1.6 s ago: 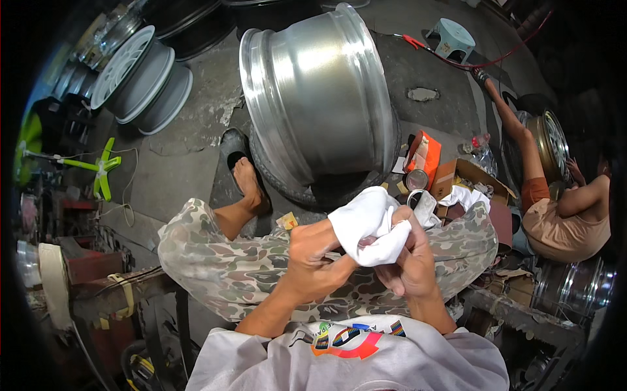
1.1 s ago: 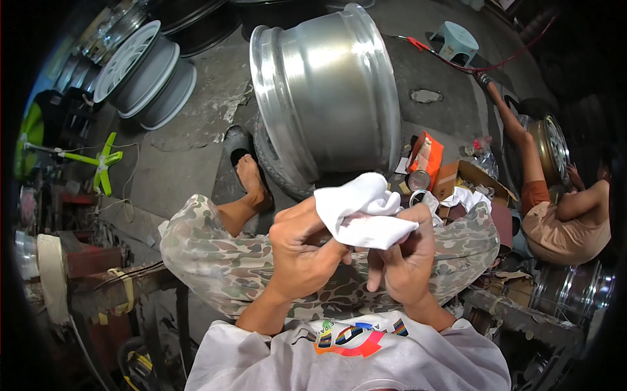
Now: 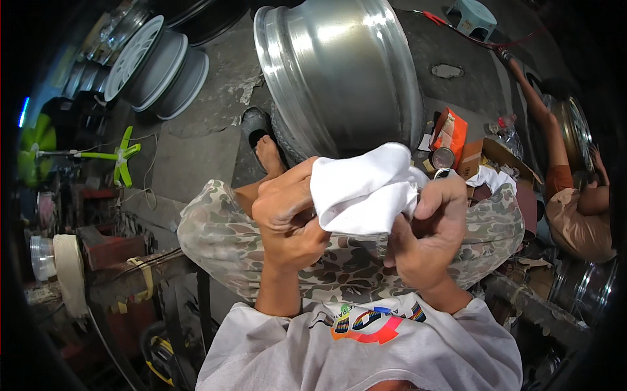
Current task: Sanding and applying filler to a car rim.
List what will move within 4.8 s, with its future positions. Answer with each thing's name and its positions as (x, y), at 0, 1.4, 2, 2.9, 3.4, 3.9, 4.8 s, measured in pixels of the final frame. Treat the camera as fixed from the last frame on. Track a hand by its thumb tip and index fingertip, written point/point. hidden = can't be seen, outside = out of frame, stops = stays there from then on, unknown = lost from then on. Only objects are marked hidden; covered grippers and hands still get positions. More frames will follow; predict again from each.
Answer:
white cloth: (364, 192) (327, 167) (334, 161) (349, 166) (381, 176) (361, 195) hidden
left hand: (348, 205)/(349, 181) (300, 163)/(326, 135) (324, 168)/(334, 148) (349, 179)/(352, 158) (379, 182)/(381, 175) (352, 202)/(352, 198) (353, 196)/(360, 191)
right hand: (382, 213)/(418, 198) (424, 171)/(425, 154) (393, 187)/(399, 172) (383, 186)/(391, 172) (415, 203)/(416, 198) (472, 192)/(478, 183) (423, 228)/(427, 223)

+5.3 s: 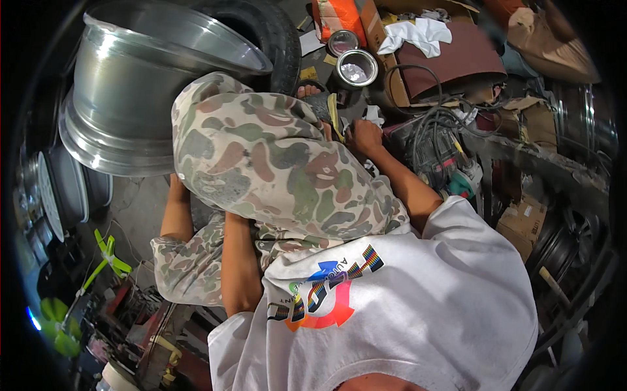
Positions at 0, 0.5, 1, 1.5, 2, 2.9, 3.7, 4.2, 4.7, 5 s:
white cloth: hidden (259, 143) (233, 153) (203, 166) (190, 187) (215, 196) (268, 170) (263, 161) stops
flat metal blade: hidden hidden hidden hidden hidden (193, 198) outside hidden hidden hidden
polished silver car rim: (147, 86) (147, 86) (147, 86) (147, 86) (147, 86) (147, 86) (147, 86) (151, 85) (138, 102) (133, 103)
black rubber tire: (257, 41) (257, 41) (257, 41) (257, 41) (257, 41) (257, 41) (257, 41) (234, 122) (218, 129) (200, 110)
left hand: (252, 169)/(264, 160) (235, 154)/(245, 146) (236, 156)/(245, 144) (172, 190)/(177, 171) (156, 217)/(159, 192) (219, 207)/(211, 188) (257, 193)/(259, 186) (219, 151)/(224, 150) (208, 155)/(213, 155) (193, 146)/(198, 146)
right hand: (348, 132)/(356, 130) (313, 138)/(319, 134) (349, 125)/(356, 120) (323, 120)/(332, 116) (459, 52)/(459, 43) (237, 204)/(221, 192) (356, 7)/(360, 9) (271, 54)/(271, 58) (305, 45)/(299, 47) (310, 55)/(302, 57)

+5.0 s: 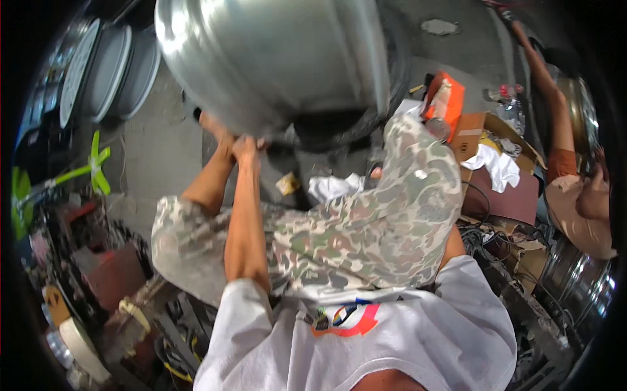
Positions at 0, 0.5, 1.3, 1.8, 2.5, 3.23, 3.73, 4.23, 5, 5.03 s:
flat metal blade: hidden (403, 130) (412, 135) (503, 128) (419, 193) (394, 210) (403, 179) (410, 196) (392, 187) (393, 188)
yellow sandpaper square with red paste: (288, 184) (288, 184) (295, 183) (352, 331) (415, 289) (408, 266) (413, 245) (412, 237) (402, 224) (402, 223)
polished silver car rim: (274, 57) (264, 78) stops
black rubber tire: (338, 125) (398, 98) stops
left hand: (253, 125)/(256, 127) (281, 162)/(278, 160) (289, 168)/(283, 166) (305, 165)/(310, 159) (381, 170)/(371, 159) (377, 163)/(366, 155) (386, 155)/(376, 149) (387, 156)/(376, 149) (382, 154)/(370, 148) (381, 154)/(369, 148)
right hand: (417, 125)/(407, 118) (399, 132)/(392, 133) (402, 147)/(401, 143) (490, 145)/(489, 132) (430, 213)/(433, 196) (414, 222)/(410, 210) (425, 198)/(425, 183) (426, 214)/(425, 202) (414, 203)/(413, 190) (413, 204)/(412, 191)

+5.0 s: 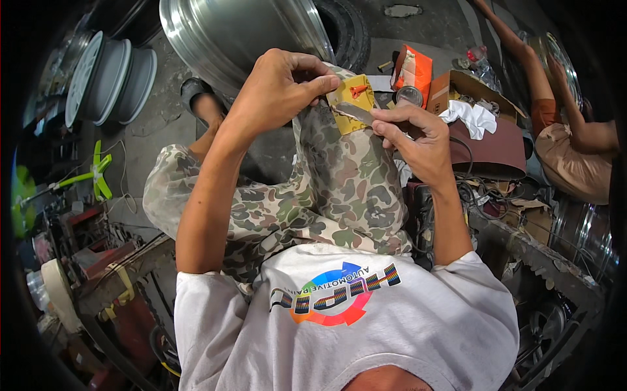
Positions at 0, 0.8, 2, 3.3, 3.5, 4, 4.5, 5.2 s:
white cloth: hidden hidden hidden (324, 136) (306, 131) (318, 121) (298, 129) (307, 134)
flat metal blade: (356, 112) (354, 106) (368, 115) (330, 98) (330, 98) (299, 114) hidden hidden
yellow sandpaper square with red paste: (351, 103) (352, 103) (328, 92) (263, 142) stops
left hand: (336, 80)/(329, 82) (338, 80)/(331, 83) (311, 71)/(310, 72) (308, 131)/(311, 135) (280, 117)/(293, 116) (311, 133)/(319, 128) (290, 134)/(300, 124) (298, 131)/(306, 129)
right hand: (379, 126)/(374, 114) (375, 121)/(370, 106) (388, 128)/(381, 115) (352, 104)/(356, 105) (348, 111)/(351, 112) (322, 134)/(325, 133) (308, 149)/(312, 149) (321, 158)/(326, 157)

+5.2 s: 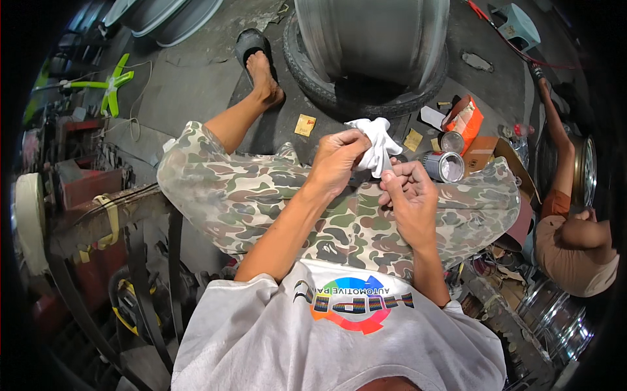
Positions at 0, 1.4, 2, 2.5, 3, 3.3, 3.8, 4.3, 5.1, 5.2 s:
flat metal blade: hidden (488, 142) (492, 137) (484, 125) (477, 125) (486, 119) (472, 178) (446, 167) (516, 180) (514, 171)
yellow sandpaper square with red paste: (305, 125) (305, 125) (305, 125) (305, 125) (311, 134) (309, 135) (404, 77) (536, 133) (557, 171) (562, 177)
left hand: (370, 138)/(377, 139) (299, 134)/(292, 135) (302, 134)/(300, 134) (300, 134)/(300, 135) (299, 135)/(297, 138) (288, 133)/(291, 130) (302, 66)/(303, 67) (448, 81)/(443, 81) (505, 130)/(500, 132) (508, 136)/(503, 139)
right hand: (386, 176)/(388, 176) (488, 158)/(489, 158) (488, 154)/(489, 155) (482, 147)/(485, 149) (477, 144)/(482, 149) (493, 146)/(491, 147) (478, 180)/(477, 180) (451, 168)/(451, 169) (526, 198)/(518, 190) (525, 188)/(517, 181)

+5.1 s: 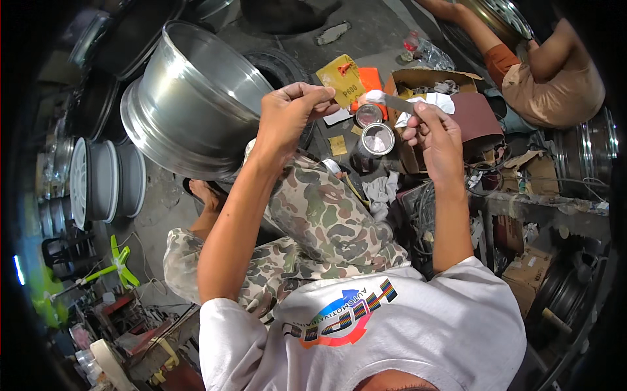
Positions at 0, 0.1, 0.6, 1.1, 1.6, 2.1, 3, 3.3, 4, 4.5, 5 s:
flat metal blade: (398, 104) (384, 100) (347, 104) (328, 104) (345, 112) (334, 122) (309, 104) (295, 110) (307, 104) (226, 150) (227, 155)
yellow sandpaper square with red paste: (341, 80) (343, 82) (317, 86) (304, 84) (294, 90) (307, 95) (278, 88) (271, 89) (236, 124) (216, 148) (219, 152)
left hand: (327, 90)/(328, 96) (329, 93)/(330, 100) (298, 99)/(296, 104) (285, 100)/(285, 106) (276, 106)/(274, 110) (282, 112)/(284, 118) (257, 109)/(260, 111) (251, 112)/(256, 113) (217, 152)/(224, 151) (196, 175)/(202, 176) (200, 179)/(205, 178)
right hand: (422, 106)/(412, 108) (409, 102)/(399, 104) (371, 126)/(372, 115) (349, 134)/(346, 115) (366, 127)/(361, 111) (351, 130)/(342, 120) (335, 126)/(330, 114) (324, 131)/(311, 118) (325, 125)/(320, 109) (255, 160)/(240, 148) (253, 162)/(242, 151)

